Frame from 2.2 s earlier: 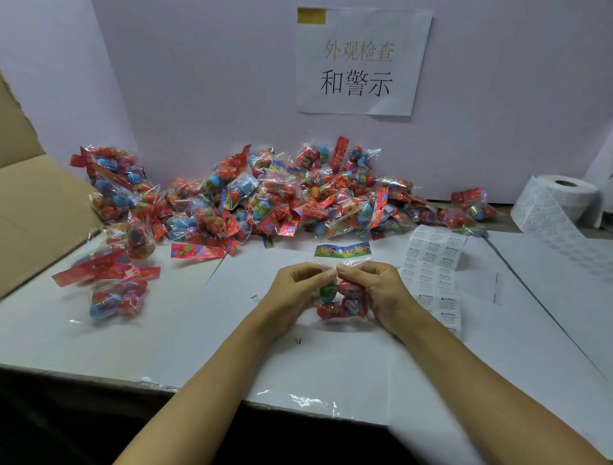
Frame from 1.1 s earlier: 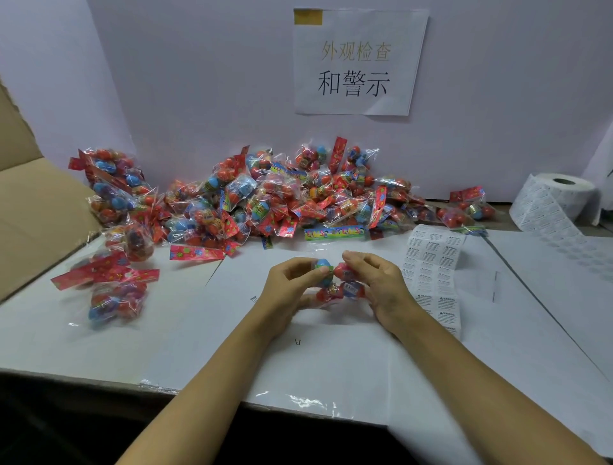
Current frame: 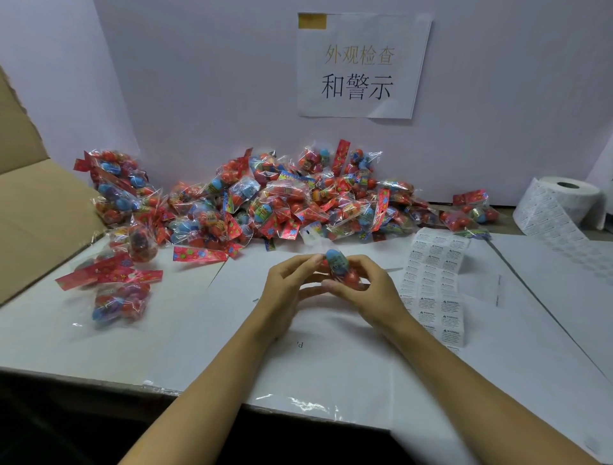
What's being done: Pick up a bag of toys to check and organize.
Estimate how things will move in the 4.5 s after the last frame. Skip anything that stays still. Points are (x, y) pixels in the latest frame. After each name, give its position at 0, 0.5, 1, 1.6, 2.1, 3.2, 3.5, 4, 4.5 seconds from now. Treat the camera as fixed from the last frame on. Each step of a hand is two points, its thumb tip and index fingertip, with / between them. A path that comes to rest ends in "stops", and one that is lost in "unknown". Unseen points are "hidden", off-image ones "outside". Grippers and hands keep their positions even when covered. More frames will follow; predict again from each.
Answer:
toy egg bag with blue-green header: (335, 263) (326, 267) (335, 274) (331, 246) (326, 241) (324, 250) (346, 257) (328, 288) (329, 291)
left hand: (320, 258)/(329, 260) (320, 262)/(322, 265) (331, 268)/(325, 265) (332, 277)/(335, 272) (324, 274)/(331, 273) (325, 278)/(325, 274) (324, 269)/(330, 269) (322, 270)/(321, 273) (320, 268)/(308, 255)
right hand: (325, 281)/(334, 267) (334, 264)/(329, 271) (345, 254)/(334, 265) (331, 263)/(324, 271) (332, 271)/(338, 285) (344, 258)/(342, 258) (336, 268)/(340, 257) (337, 263)/(329, 278) (335, 273)/(335, 280)

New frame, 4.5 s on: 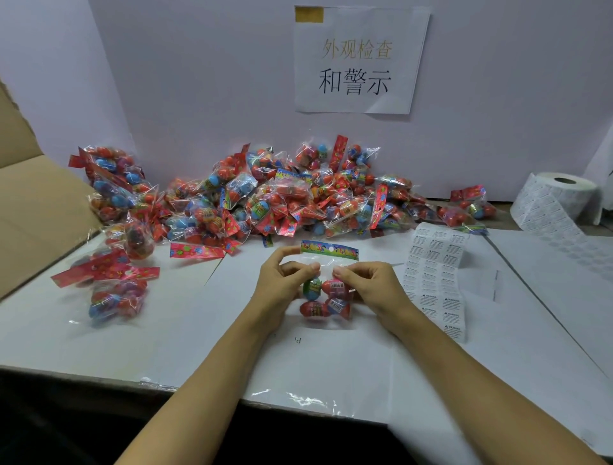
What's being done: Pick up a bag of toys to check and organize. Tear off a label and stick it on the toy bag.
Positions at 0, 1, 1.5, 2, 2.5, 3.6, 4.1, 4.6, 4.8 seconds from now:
toy egg bag with blue-green header: (327, 287) (295, 278) stops
strip of white warning labels: (436, 283) (402, 304) (412, 323) (412, 326) (393, 288) (390, 294) (398, 301) (404, 320) (404, 320)
small white warning sticker: hidden hidden hidden hidden hidden (387, 301) (409, 278) (354, 273) (345, 268)
left hand: (318, 264)/(306, 251) (378, 320)/(373, 315) (381, 341)/(370, 310) (397, 346)/(373, 314) (368, 286)/(371, 268) (370, 309)/(364, 275) (379, 317)/(375, 304) (346, 258)/(360, 270) (338, 265)/(344, 257)
right hand: (333, 269)/(333, 276) (376, 274)/(377, 269) (379, 309)/(383, 283) (386, 292)/(382, 274) (399, 269)/(401, 264) (379, 302)/(386, 306) (405, 277)/(410, 281) (353, 278)/(361, 270) (341, 277)/(349, 260)

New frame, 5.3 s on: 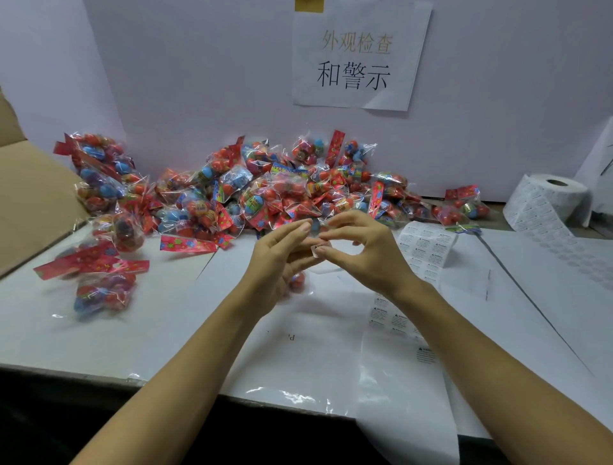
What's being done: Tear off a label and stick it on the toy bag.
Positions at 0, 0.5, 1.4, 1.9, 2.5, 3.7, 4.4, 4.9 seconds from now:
toy egg bag with blue-green header: (296, 282) (296, 282) (326, 283) (325, 282) (328, 257) (309, 245) (305, 242) (303, 242)
small white warning sticker: (317, 249) (338, 212) (354, 235) (356, 234) (378, 227) (327, 262) stops
left hand: (307, 225)/(315, 222) (274, 226)/(263, 232) (324, 269)/(328, 270) (320, 264)/(314, 256) (334, 281)/(298, 213) (326, 269)/(323, 247) (320, 266)/(320, 248) (316, 258)/(317, 248)
right hand: (319, 249)/(320, 236) (339, 216)/(341, 210) (329, 260)/(354, 236) (328, 261)/(359, 234) (362, 236)/(381, 229) (330, 262)/(353, 235) (327, 259)/(353, 232) (329, 257)/(355, 227)

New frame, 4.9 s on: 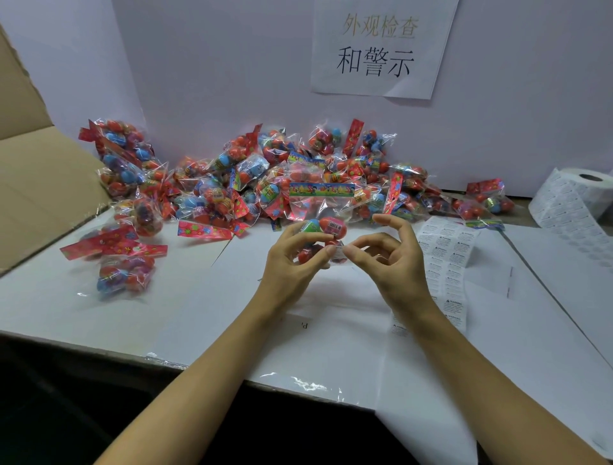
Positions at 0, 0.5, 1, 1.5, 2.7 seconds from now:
toy egg bag with blue-green header: (321, 229) (326, 230) (319, 224) (321, 226) (344, 248)
small white warning sticker: (338, 251) (341, 255) (338, 246) (337, 248) (357, 277)
left hand: (332, 248)/(332, 238) (334, 252)/(336, 243) (336, 250)/(332, 234) (333, 253)/(334, 236) (347, 266)/(316, 207)
right hand: (345, 246)/(372, 217) (347, 249)/(371, 225) (340, 249)/(366, 225) (350, 251)/(363, 225) (351, 237)/(358, 238)

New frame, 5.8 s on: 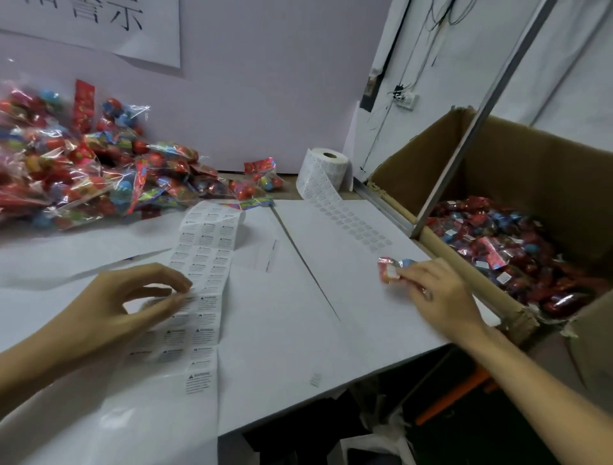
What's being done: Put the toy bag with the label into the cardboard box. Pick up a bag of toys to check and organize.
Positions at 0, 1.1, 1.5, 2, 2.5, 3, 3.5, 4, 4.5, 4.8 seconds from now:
toy egg bag with red header: (107, 199) (100, 196) (85, 204) (55, 275) (44, 290) (51, 291) (44, 293) (44, 270) (39, 255) (40, 250)
left hand: (183, 297)/(186, 282) outside outside outside (18, 279)/(25, 268) (5, 288)/(32, 292) (11, 279)/(26, 290) (2, 285)/(34, 280) (5, 282)/(21, 272) outside/(17, 272)
right hand: (410, 282)/(402, 271) (105, 215)/(108, 194) (112, 195)/(123, 178) (62, 243)/(47, 193) (13, 269)/(17, 279) (38, 270)/(40, 286) (33, 263)/(43, 290) (44, 247)/(56, 250) (65, 267)/(100, 262) (39, 263)/(41, 242)

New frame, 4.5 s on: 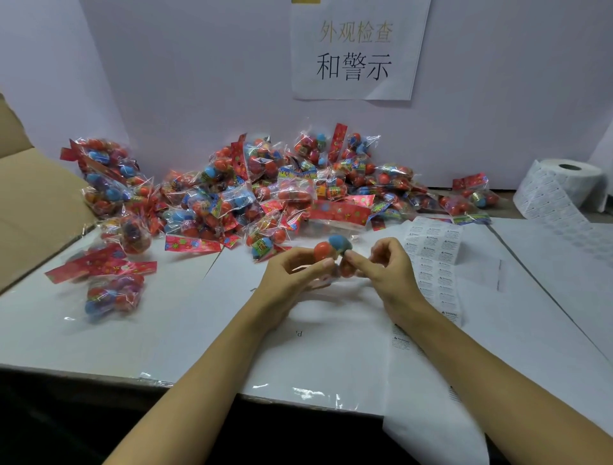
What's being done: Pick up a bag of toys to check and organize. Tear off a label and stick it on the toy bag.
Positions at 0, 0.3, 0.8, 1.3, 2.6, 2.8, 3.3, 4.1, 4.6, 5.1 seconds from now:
strip of white warning labels: (434, 282) (434, 282) (434, 282) (434, 282) (434, 282) (434, 282) (434, 282) (434, 282) (434, 282) (392, 303)
toy egg bag with red header: (335, 245) (340, 242) (340, 243) (314, 235) (332, 223) (331, 221) (347, 264) (336, 278) (316, 273) (316, 273)
left hand: (331, 259)/(330, 255) (323, 255)/(331, 254) (319, 257)/(312, 257) (325, 265)/(325, 245) (317, 241)/(337, 244) (314, 242)/(335, 241) (330, 259)/(342, 272) (323, 262)/(317, 255) (401, 354)/(414, 328) (376, 320)/(369, 288)
right hand: (347, 256)/(366, 256) (343, 250)/(340, 236) (349, 246)/(347, 236) (345, 246)/(345, 230) (358, 230)/(346, 258) (366, 226)/(341, 256) (351, 241)/(341, 253) (351, 244)/(344, 257) (396, 217)/(378, 236) (368, 285)/(368, 257)

